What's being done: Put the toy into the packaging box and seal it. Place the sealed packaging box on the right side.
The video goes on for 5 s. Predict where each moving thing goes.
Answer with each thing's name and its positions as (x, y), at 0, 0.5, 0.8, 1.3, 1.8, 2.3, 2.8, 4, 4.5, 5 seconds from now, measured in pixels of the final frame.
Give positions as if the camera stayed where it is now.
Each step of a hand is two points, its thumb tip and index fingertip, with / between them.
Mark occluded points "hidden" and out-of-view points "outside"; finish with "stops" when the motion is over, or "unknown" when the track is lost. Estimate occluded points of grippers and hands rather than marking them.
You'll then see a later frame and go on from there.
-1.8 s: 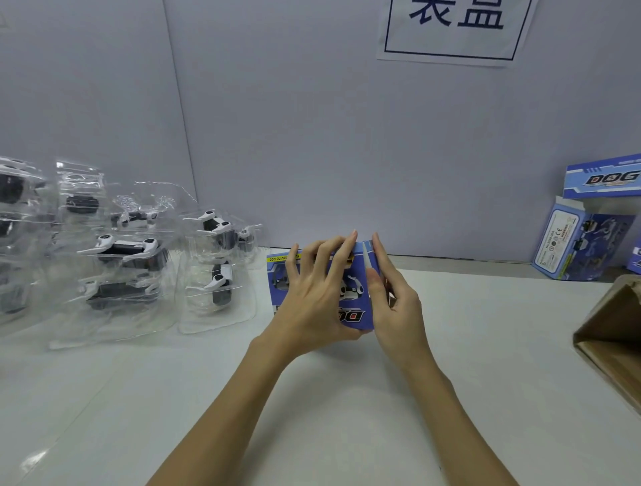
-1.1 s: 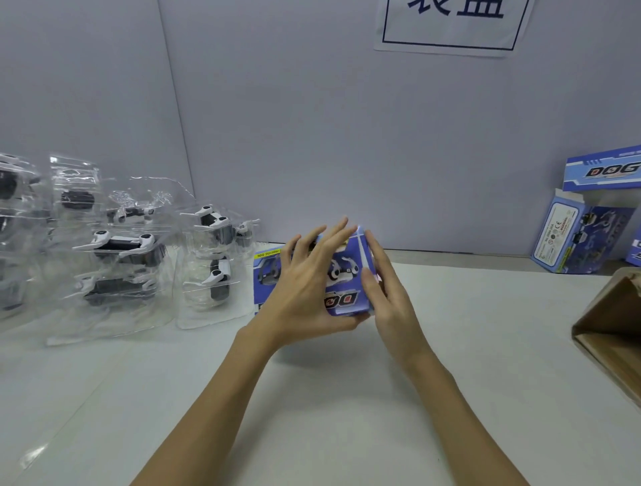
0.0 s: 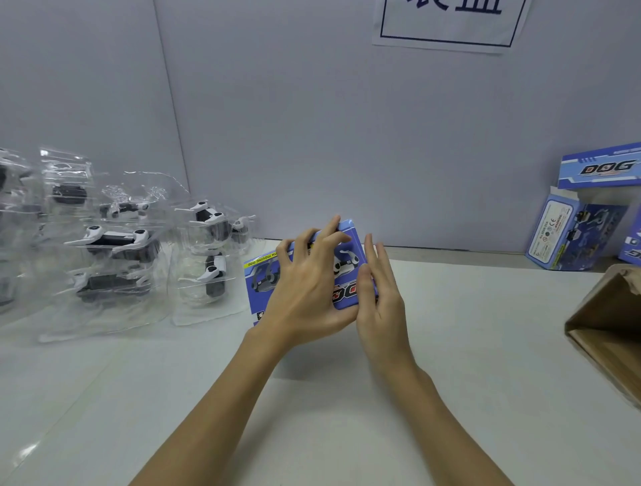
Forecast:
blue DOG toy box: (306, 273) (312, 277) (313, 277) (312, 271) (344, 285) (347, 263) (330, 259) outside hidden hidden
left hand: (367, 293)/(349, 245) (375, 304)/(356, 250) (371, 301)/(355, 248) (364, 290)/(345, 243) (317, 279)/(302, 256) (297, 236)/(304, 243) (290, 243)/(303, 240) (288, 249)/(315, 268) (324, 297)/(326, 301) (322, 295)/(326, 299)
right hand: (361, 267)/(367, 235) (357, 268)/(364, 231) (357, 267)/(364, 232) (350, 272)/(361, 240) (421, 262)/(392, 257) (393, 256)/(381, 252) (372, 262)/(375, 250) (501, 235)/(531, 244) (594, 173)/outside (610, 232)/outside

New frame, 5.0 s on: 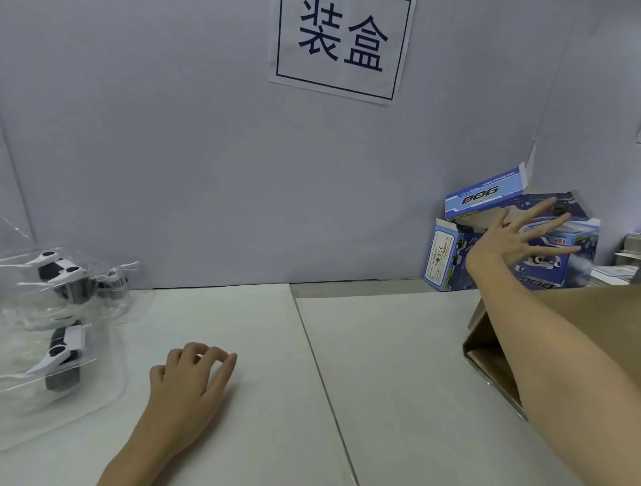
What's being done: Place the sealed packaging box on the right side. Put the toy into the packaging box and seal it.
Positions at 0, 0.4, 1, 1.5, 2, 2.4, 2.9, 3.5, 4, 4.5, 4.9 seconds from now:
blue DOG toy box: (453, 257) (469, 259) (503, 266) (458, 276) (317, 291) (255, 302) (255, 302) (255, 302) (255, 302) (255, 302) (228, 272)
toy robot dog in clear plastic tray: (64, 278) (64, 278) (64, 278) (64, 278) (64, 278) (64, 278) (64, 278) (57, 275) (231, 311) (322, 315) (331, 328)
left hand: (226, 358)/(232, 362) (225, 357)/(231, 363) (225, 359)/(230, 367) (225, 354)/(232, 368) (239, 354)/(220, 332) (241, 363)/(226, 327) (227, 363)/(228, 352) (107, 287)/(82, 252) (208, 346)/(241, 321) (208, 344)/(211, 325) (184, 306)/(149, 275)

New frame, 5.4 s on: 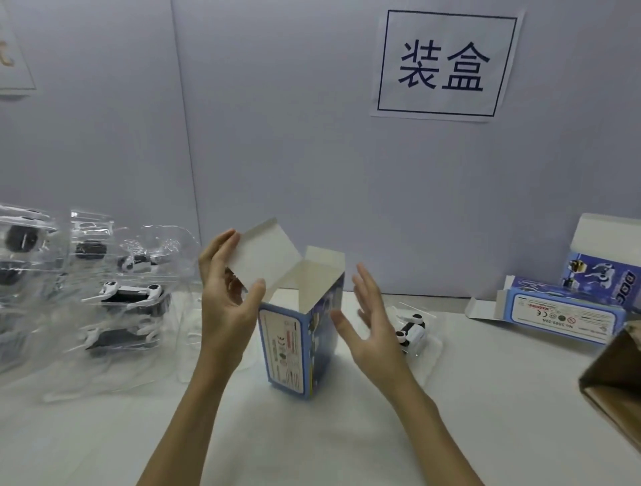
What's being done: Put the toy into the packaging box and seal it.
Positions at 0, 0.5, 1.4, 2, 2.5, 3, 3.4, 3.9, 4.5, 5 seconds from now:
blue DOG toy box: (301, 331) (318, 356) (327, 354) (323, 354) (313, 315) (328, 318) (309, 303) (318, 308) (315, 303) (315, 314)
toy robot dog in clear plastic tray: (411, 336) (411, 336) (411, 336) (411, 336) (405, 337) (402, 340) (385, 361) (366, 369) (374, 358) (363, 373)
left hand: (262, 280)/(241, 236) (256, 279)/(253, 276) (319, 294)/(307, 276) (322, 313)/(289, 273) (337, 330)/(321, 304) (295, 332)/(302, 306) (302, 328)/(300, 329) (289, 337)/(315, 321) (294, 341)/(314, 324) (295, 339)/(319, 319)
right hand: (330, 308)/(357, 264) (334, 310)/(361, 276) (351, 295)/(348, 290) (364, 296)/(365, 272) (396, 319)/(418, 304) (387, 326)/(414, 342) (383, 361)/(395, 333) (371, 367)/(360, 337) (378, 358)/(373, 326) (370, 375)/(357, 338)

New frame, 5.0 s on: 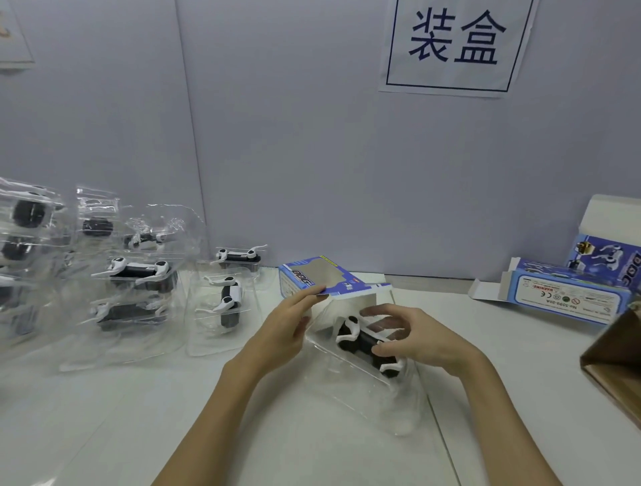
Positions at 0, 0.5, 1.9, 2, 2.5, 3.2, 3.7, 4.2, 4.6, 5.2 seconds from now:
blue DOG toy box: (322, 288) (330, 290) (343, 291) (347, 285) (340, 324) (342, 325) (341, 322) (334, 285) (328, 291) (329, 293)
toy robot dog in clear plastic tray: (368, 348) (381, 331) (342, 296) (348, 292) hidden hidden hidden hidden hidden hidden
left hand: (300, 316)/(324, 296) (298, 318)/(330, 296) (319, 289)/(328, 265) (338, 281)/(332, 251) (336, 279)/(312, 241) (327, 267)/(313, 253) (325, 277)/(323, 271) (363, 326)/(310, 255) (356, 332)/(318, 260) (365, 331)/(326, 251)
right hand: (374, 350)/(362, 314) (385, 332)/(387, 297) (363, 293)/(381, 280) (367, 283)/(385, 275) (366, 269)/(371, 249) (382, 267)/(380, 241) (361, 272)/(362, 272) (353, 279)/(368, 278) (361, 272)/(365, 238) (364, 276)/(363, 242)

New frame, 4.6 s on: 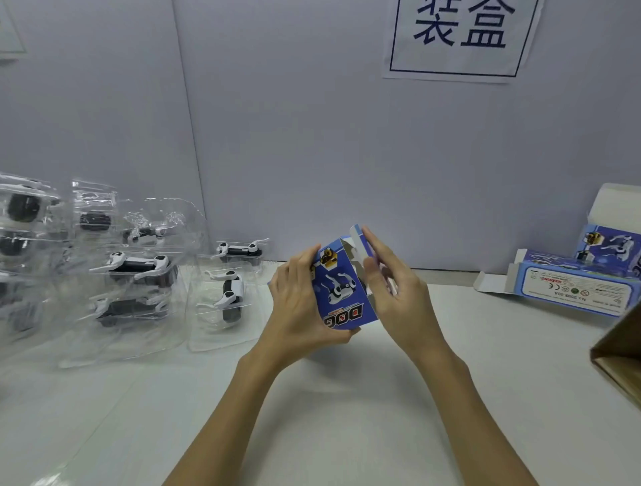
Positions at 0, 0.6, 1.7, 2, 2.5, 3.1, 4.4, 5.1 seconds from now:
blue DOG toy box: (333, 284) (333, 286) (331, 288) (328, 285) (322, 277) (322, 277) (314, 278) (313, 278)
left hand: (362, 326)/(321, 252) (371, 325)/(330, 243) (363, 320)/(324, 245) (363, 320)/(326, 242) (350, 307)/(335, 246) (350, 309)/(331, 248) (350, 298)/(333, 241) (349, 299)/(332, 245)
right hand: (366, 264)/(370, 229) (369, 268)/(368, 234) (347, 284)/(363, 231) (353, 275)/(363, 237) (339, 291)/(352, 247) (340, 287)/(349, 246) (367, 273)/(372, 277) (358, 277)/(361, 266)

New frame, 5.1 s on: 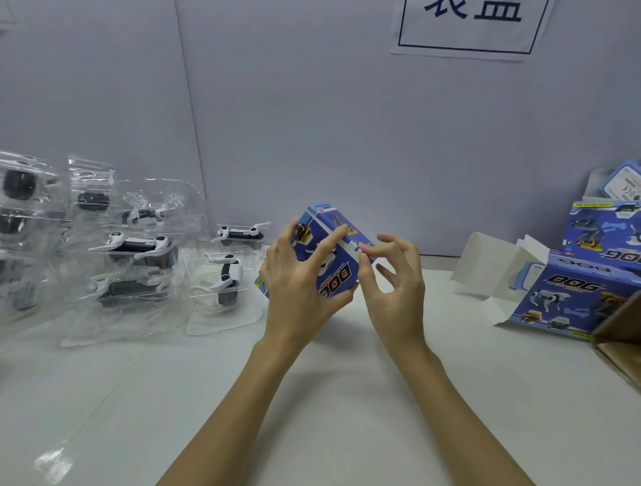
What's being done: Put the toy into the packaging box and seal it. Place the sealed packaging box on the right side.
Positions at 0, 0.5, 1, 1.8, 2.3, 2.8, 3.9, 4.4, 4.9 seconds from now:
blue DOG toy box: (317, 260) (315, 258) (318, 259) (352, 249) (336, 274) (346, 275) (590, 161) hidden hidden
toy robot dog in clear plastic tray: hidden hidden hidden hidden hidden (347, 273) (584, 153) hidden hidden
blue DOG toy box with open flaps: (571, 296) (571, 296) (571, 296) (571, 296) (571, 296) (571, 296) (571, 296) (577, 289) (479, 273)
left hand: (352, 282)/(336, 226) (351, 279)/(338, 226) (356, 280)/(338, 237) (283, 235)/(286, 237) (267, 237)/(299, 252) (306, 252)/(317, 255) (274, 254)/(306, 272) (290, 260)/(321, 285) (331, 282)/(339, 293)
right hand: (363, 258)/(365, 248) (360, 260)/(362, 242) (349, 270)/(355, 256) (360, 274)/(387, 236) (404, 259)/(387, 253) (394, 250)/(401, 225) (545, 192)/(543, 219) (517, 308)/(533, 263) (406, 276)/(407, 258)

